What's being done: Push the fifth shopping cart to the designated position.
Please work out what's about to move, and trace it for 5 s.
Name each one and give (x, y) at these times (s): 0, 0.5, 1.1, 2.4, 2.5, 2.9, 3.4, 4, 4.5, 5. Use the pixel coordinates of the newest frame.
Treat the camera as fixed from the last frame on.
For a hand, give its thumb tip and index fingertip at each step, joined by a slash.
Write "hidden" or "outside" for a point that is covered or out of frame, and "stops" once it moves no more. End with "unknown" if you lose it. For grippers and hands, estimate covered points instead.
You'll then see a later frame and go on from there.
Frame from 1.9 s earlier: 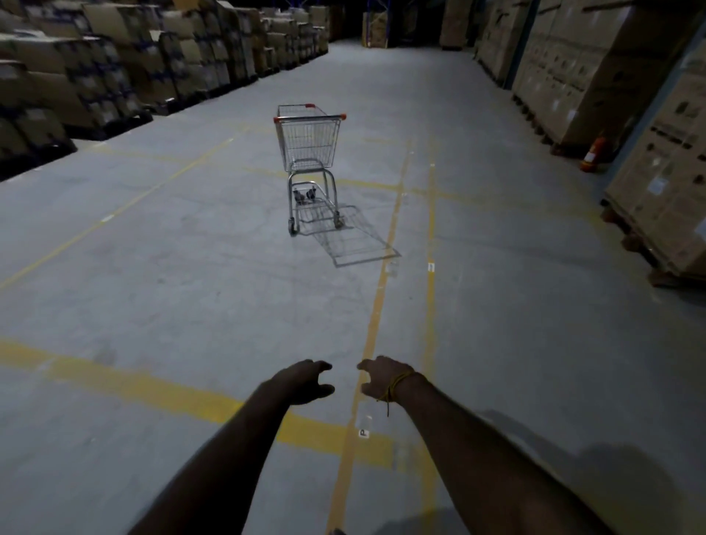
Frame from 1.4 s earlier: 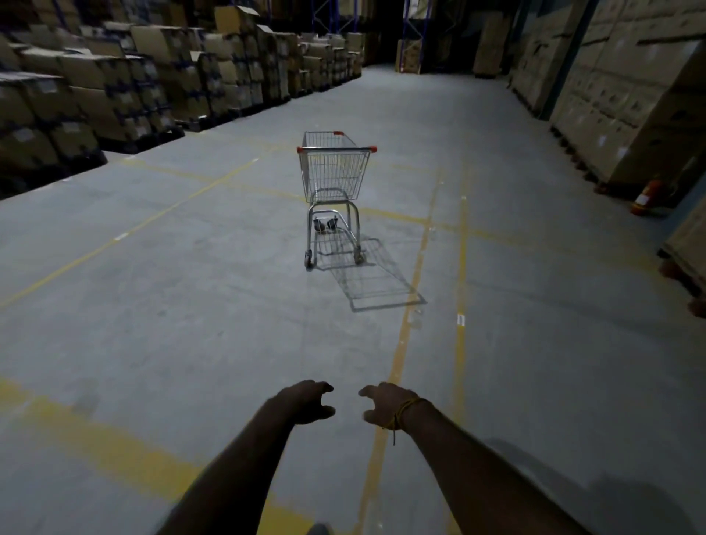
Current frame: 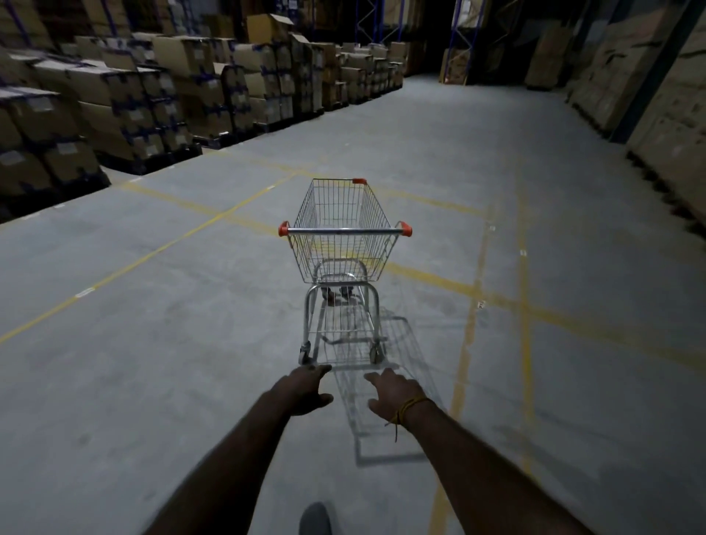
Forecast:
wire shopping cart with one orange front corner: (342, 243) (342, 243) (342, 241) (365, 271) (372, 278) (410, 319) (479, 400) outside outside hidden
left hand: (331, 396)/(327, 362) (330, 285)/(328, 261) (334, 242)/(330, 219) (316, 299)/(330, 266) (318, 311)/(335, 277) (320, 377)/(351, 334) (319, 455)/(369, 423) outside outside outside
right hand: (368, 401)/(368, 373) (354, 290)/(353, 274) (361, 238)/(357, 221) (357, 291)/(364, 270) (361, 305)/(370, 283) (381, 371)/(400, 348) (375, 521)/(415, 488) outside outside outside

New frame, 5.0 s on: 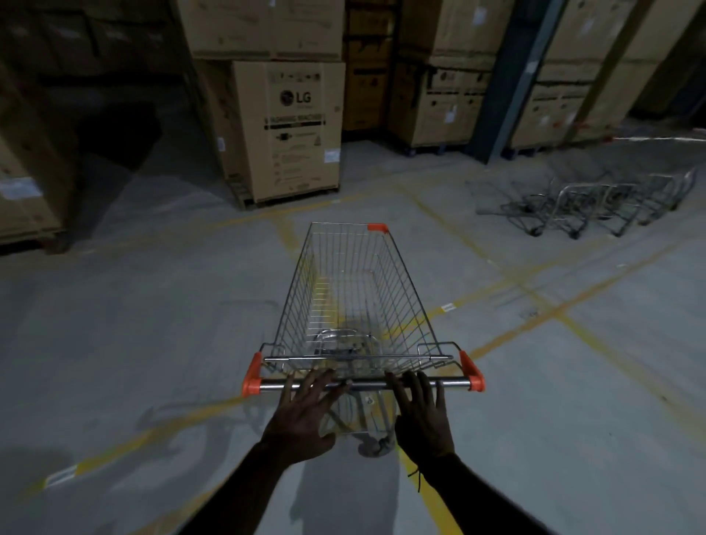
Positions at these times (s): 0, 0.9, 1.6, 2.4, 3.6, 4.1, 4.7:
wire shopping cart with one orange front corner: (353, 314) (490, 250) (535, 211) (581, 179) (602, 150) (601, 144) (588, 135)
left hand: (331, 448)/(343, 387) (454, 321)/(465, 293) (497, 258)/(515, 238) (554, 218)/(564, 199) (586, 180)/(590, 170) (592, 176)/(596, 162) (587, 169)/(591, 154)
right hand: (410, 438)/(392, 383) (486, 337)/(509, 294) (523, 275)/(549, 243) (575, 228)/(591, 202) (604, 188)/(612, 167) (611, 179)/(616, 159) (608, 167)/(608, 149)

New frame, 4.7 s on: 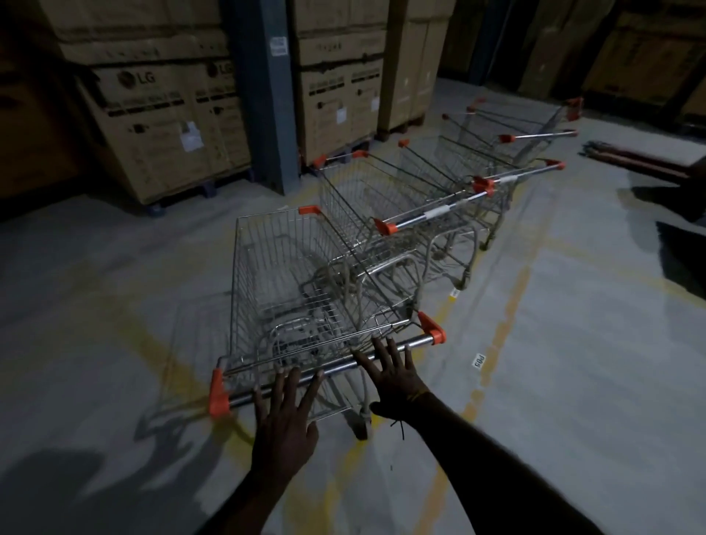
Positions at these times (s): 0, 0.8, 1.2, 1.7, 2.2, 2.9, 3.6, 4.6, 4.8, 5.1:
wire shopping cart with one orange front corner: (300, 303) (286, 282) (291, 291) (307, 312) (323, 349) (371, 395) (385, 403) (397, 415) (385, 415) (379, 441)
left hand: (314, 444)/(316, 380) (348, 361)/(336, 333) (388, 390)/(361, 356) (445, 435)/(420, 395) (538, 481)/(508, 444) outside outside outside outside/(703, 480) outside
right hand: (371, 404)/(358, 344) (399, 337)/(372, 304) (428, 359)/(402, 317) (485, 390)/(451, 347) (564, 430)/(522, 387) (685, 514)/(637, 465) outside/(666, 470) outside outside outside/(701, 361)

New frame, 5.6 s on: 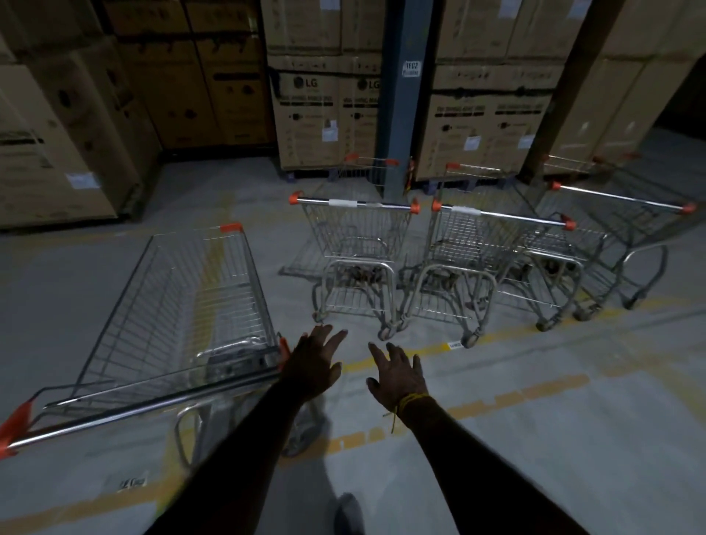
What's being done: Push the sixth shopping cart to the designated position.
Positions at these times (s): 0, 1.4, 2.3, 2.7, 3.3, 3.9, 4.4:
wire shopping cart with two orange front corners and labelled handle: (360, 221) (364, 195) (329, 181) (315, 183) (324, 204) (330, 225) (345, 244)
left hand: (339, 374)/(341, 339) (364, 219)/(355, 195) (330, 189)/(324, 183) (333, 202)/(322, 191) (360, 227)/(344, 214) (371, 259)/(350, 243) (393, 294)/(374, 272)
right hand: (368, 375)/(373, 338) (396, 236)/(395, 211) (366, 205)/(360, 185) (369, 198)/(358, 182) (402, 233)/(385, 218) (408, 254)/(396, 225) (436, 276)/(420, 252)

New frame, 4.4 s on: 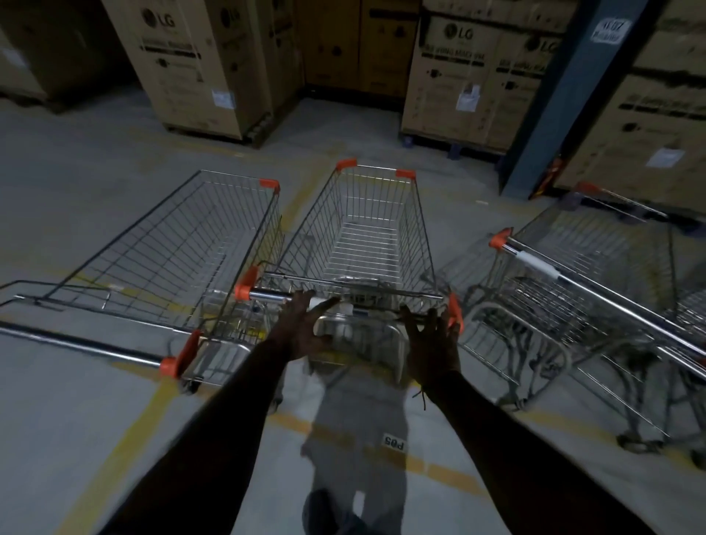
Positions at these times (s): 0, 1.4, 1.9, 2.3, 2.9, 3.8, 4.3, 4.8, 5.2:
wire shopping cart with two orange front corners and labelled handle: (360, 245) (348, 298) (342, 302) (344, 302) (340, 299) (319, 299) stops
left hand: (335, 339)/(335, 300) (263, 470)/(278, 417) (230, 478)/(251, 424) (228, 470)/(244, 422) (229, 477)/(247, 423) (410, 500)/(388, 431) (580, 502)/(558, 434) (607, 371)/(604, 327) (577, 320)/(583, 281)
right hand: (413, 341)/(406, 301) (373, 519)/(368, 442) outside/(339, 461) outside/(335, 462) outside/(341, 456) (455, 529)/(466, 464) (588, 512)/(606, 454) (633, 399)/(659, 361) (618, 347)/(659, 312)

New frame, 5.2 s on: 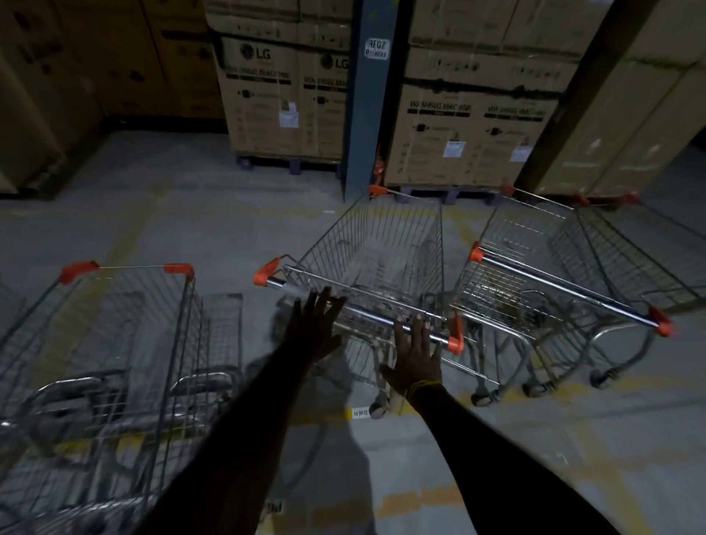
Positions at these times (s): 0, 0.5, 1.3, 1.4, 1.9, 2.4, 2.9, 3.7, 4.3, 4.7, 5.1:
wire shopping cart with one orange front corner and labelled handle: (381, 270) (376, 250) (342, 229) (339, 234) (336, 271) (347, 308) (357, 350) (360, 391) (360, 406) (363, 412) (361, 417)
left hand: (341, 345)/(340, 301) (336, 315)/(341, 284) (349, 297)/(334, 260) (348, 305)/(328, 268) (356, 371)/(318, 330) (360, 447)/(334, 390) outside/(354, 465) outside outside outside outside
right hand: (378, 363)/(402, 316) (388, 337)/(399, 286) (398, 305)/(389, 266) (404, 324)/(387, 284) (408, 371)/(391, 327) (416, 445)/(403, 388) outside/(429, 461) outside outside outside outside

